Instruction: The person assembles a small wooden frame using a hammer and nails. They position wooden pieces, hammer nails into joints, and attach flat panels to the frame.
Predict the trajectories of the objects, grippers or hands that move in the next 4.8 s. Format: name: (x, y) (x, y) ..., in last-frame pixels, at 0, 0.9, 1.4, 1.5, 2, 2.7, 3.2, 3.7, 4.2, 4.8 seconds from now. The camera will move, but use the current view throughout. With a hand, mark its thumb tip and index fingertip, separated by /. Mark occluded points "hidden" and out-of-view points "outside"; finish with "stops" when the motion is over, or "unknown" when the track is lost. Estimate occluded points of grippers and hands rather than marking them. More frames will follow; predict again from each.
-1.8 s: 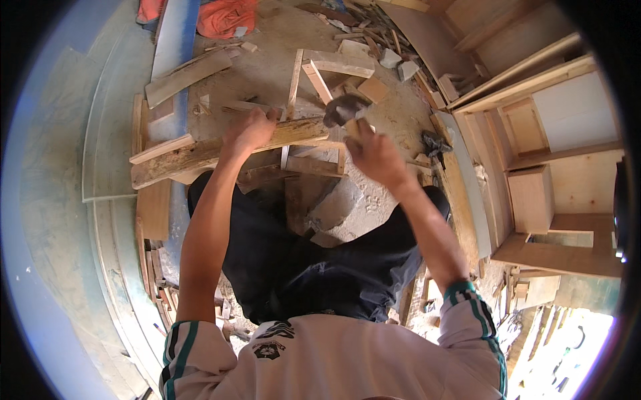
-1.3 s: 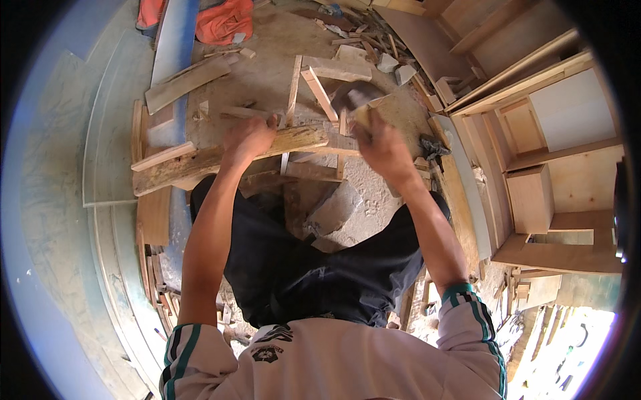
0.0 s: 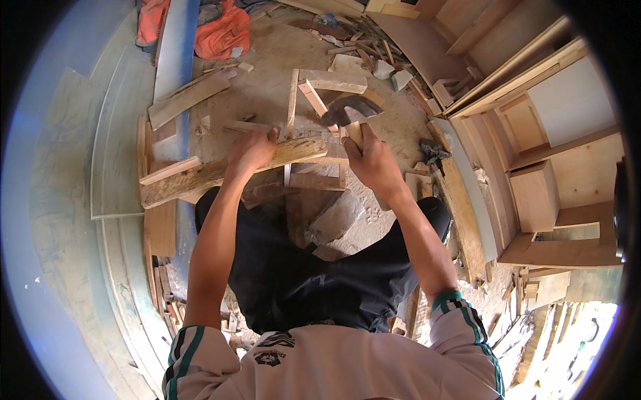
small wooden chair with white seat: (285, 148) (291, 148) (291, 145) (292, 143) (280, 142) (323, 148) (342, 100) (318, 121) stops
claw hammer with wooden handle: (355, 125) (317, 142) (385, 127) (404, 140) (386, 197) (391, 199) stops
left hand: (276, 129)/(262, 145) (280, 129)/(268, 145) (279, 126)/(267, 139) (275, 119)/(267, 126) (210, 139)/(175, 160) (273, 121)/(258, 119) (328, 113)/(320, 100) (280, 139)/(273, 134) (288, 154)/(236, 117) (277, 129)/(242, 108)
right hand: (346, 142)/(359, 128) (324, 159)/(336, 148) (380, 138)/(391, 135) (399, 149)/(409, 145) (386, 205)/(389, 203) (367, 78)/(380, 79) (385, 120)/(385, 132) (374, 133)/(380, 141) (366, 130)/(379, 120) (362, 125)/(387, 115)

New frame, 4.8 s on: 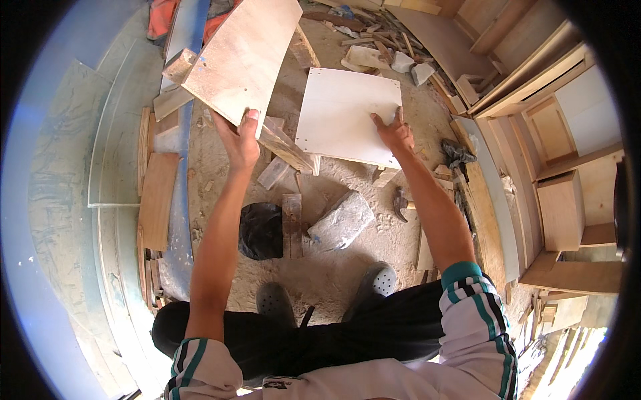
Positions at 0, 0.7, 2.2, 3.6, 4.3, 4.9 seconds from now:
left hand: (254, 111)/(221, 90) (260, 106)/(231, 88) (266, 104)/(236, 80) (256, 148)/(221, 139) (226, 21)/(226, 3) (227, 21)/(228, 3)
right hand: (372, 116)/(402, 107) (374, 114)/(405, 105) (374, 115)/(405, 107) (378, 125)/(388, 110) stops

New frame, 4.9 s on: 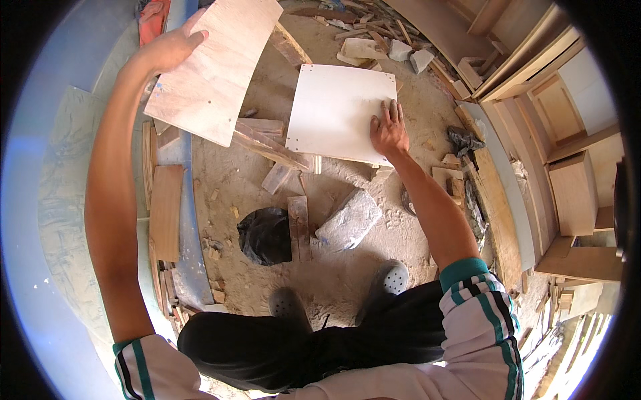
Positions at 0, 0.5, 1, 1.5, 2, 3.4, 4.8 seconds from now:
left hand: (207, 31)/(206, 12) (200, 32)/(202, 13) (208, 30)/(206, 9) (224, 23)/(212, 2) (208, 19)/outside (221, 20)/(206, 9) (311, 153)/(279, 145)
right hand: (376, 116)/(387, 100) (374, 116)/(385, 101) (373, 115)/(387, 102) (376, 117)/(396, 105) (374, 115)/(393, 105) (379, 116)/(398, 105) (375, 171)/(391, 154)

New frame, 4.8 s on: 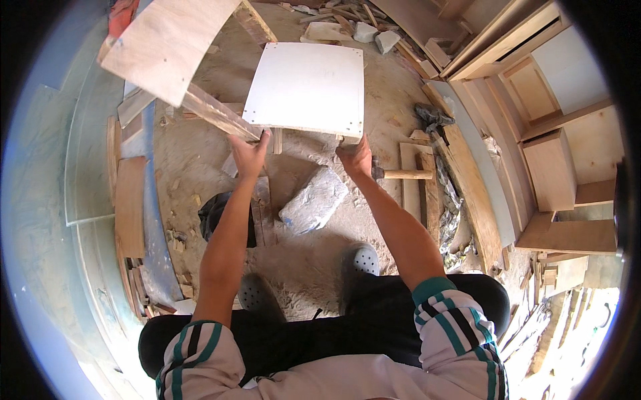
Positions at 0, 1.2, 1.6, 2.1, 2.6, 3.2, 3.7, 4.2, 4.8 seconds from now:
small wooden chair with white seat: (275, 85) (280, 87) (301, 90) (302, 93) (296, 93) (283, 79) (285, 96) (278, 100) (275, 101)
left hand: (270, 130)/(238, 126) (259, 113)/(247, 100) (269, 117)/(254, 105) (269, 122)/(257, 108) (263, 138)/(245, 119) (275, 135)/(266, 129) (279, 153)/(266, 145) (274, 160)/(262, 152) (271, 160)/(261, 154)
right hand: (339, 148)/(355, 130) (351, 105)/(355, 103) (358, 113)/(363, 111) (359, 118)/(367, 114) (358, 129)/(372, 117) (348, 120)/(367, 116) (344, 148)/(364, 137) (335, 163)/(357, 142) (335, 163)/(355, 149)

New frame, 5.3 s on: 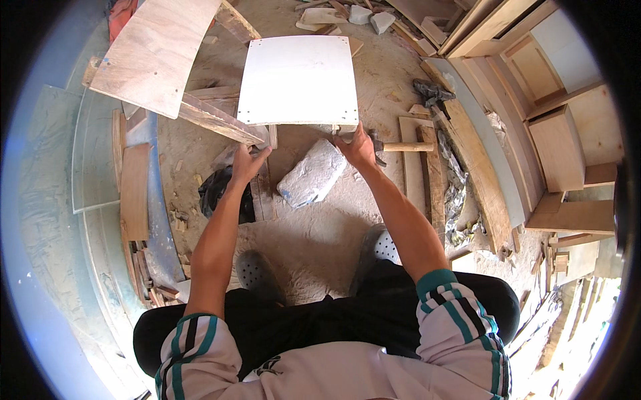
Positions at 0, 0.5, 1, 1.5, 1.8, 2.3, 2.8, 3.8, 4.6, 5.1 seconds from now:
small wooden chair with white seat: (268, 82) (265, 79) (278, 57) (291, 66) (294, 69) (309, 67) (302, 67) (297, 65) stops
left hand: (266, 145)/(256, 137) (229, 123)/(229, 119) (248, 68)/(245, 67) (245, 39)/(242, 48) (251, 38)/(245, 49) (265, 34)/(275, 50) (286, 62)/(276, 65) (265, 61)/(269, 68) (259, 93)/(233, 77) (256, 92)/(231, 80)
right hand: (329, 137)/(353, 123) (330, 133)/(351, 118) (342, 85)/(356, 83) (350, 52)/(355, 60) (353, 51)/(358, 61) (368, 74)/(376, 84) (365, 88)/(375, 83) (371, 71)/(376, 79) (348, 79)/(351, 82) (346, 79)/(344, 82)

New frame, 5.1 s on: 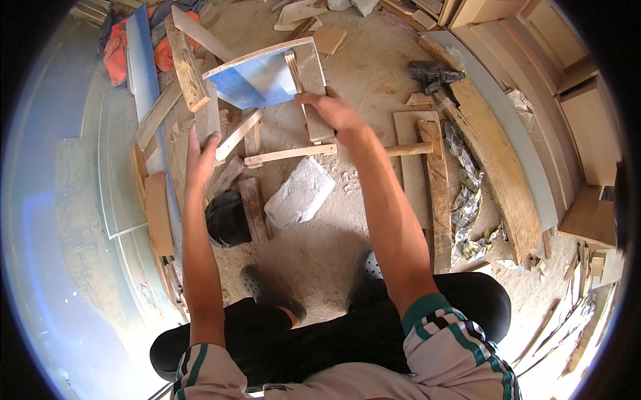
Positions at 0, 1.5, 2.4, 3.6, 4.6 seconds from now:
small wooden chair with white seat: (250, 88) (223, 108) (234, 106) (223, 104) (213, 113)
left hand: (217, 132)/(198, 122) (203, 118)/(224, 114) (204, 120)/(225, 115) (231, 124)/(231, 120) (249, 180)/(233, 172)
right hand: (298, 97)/(308, 94) (324, 82)/(316, 99) (351, 84)/(341, 96) (312, 87)/(326, 82) (216, 175)/(220, 174)

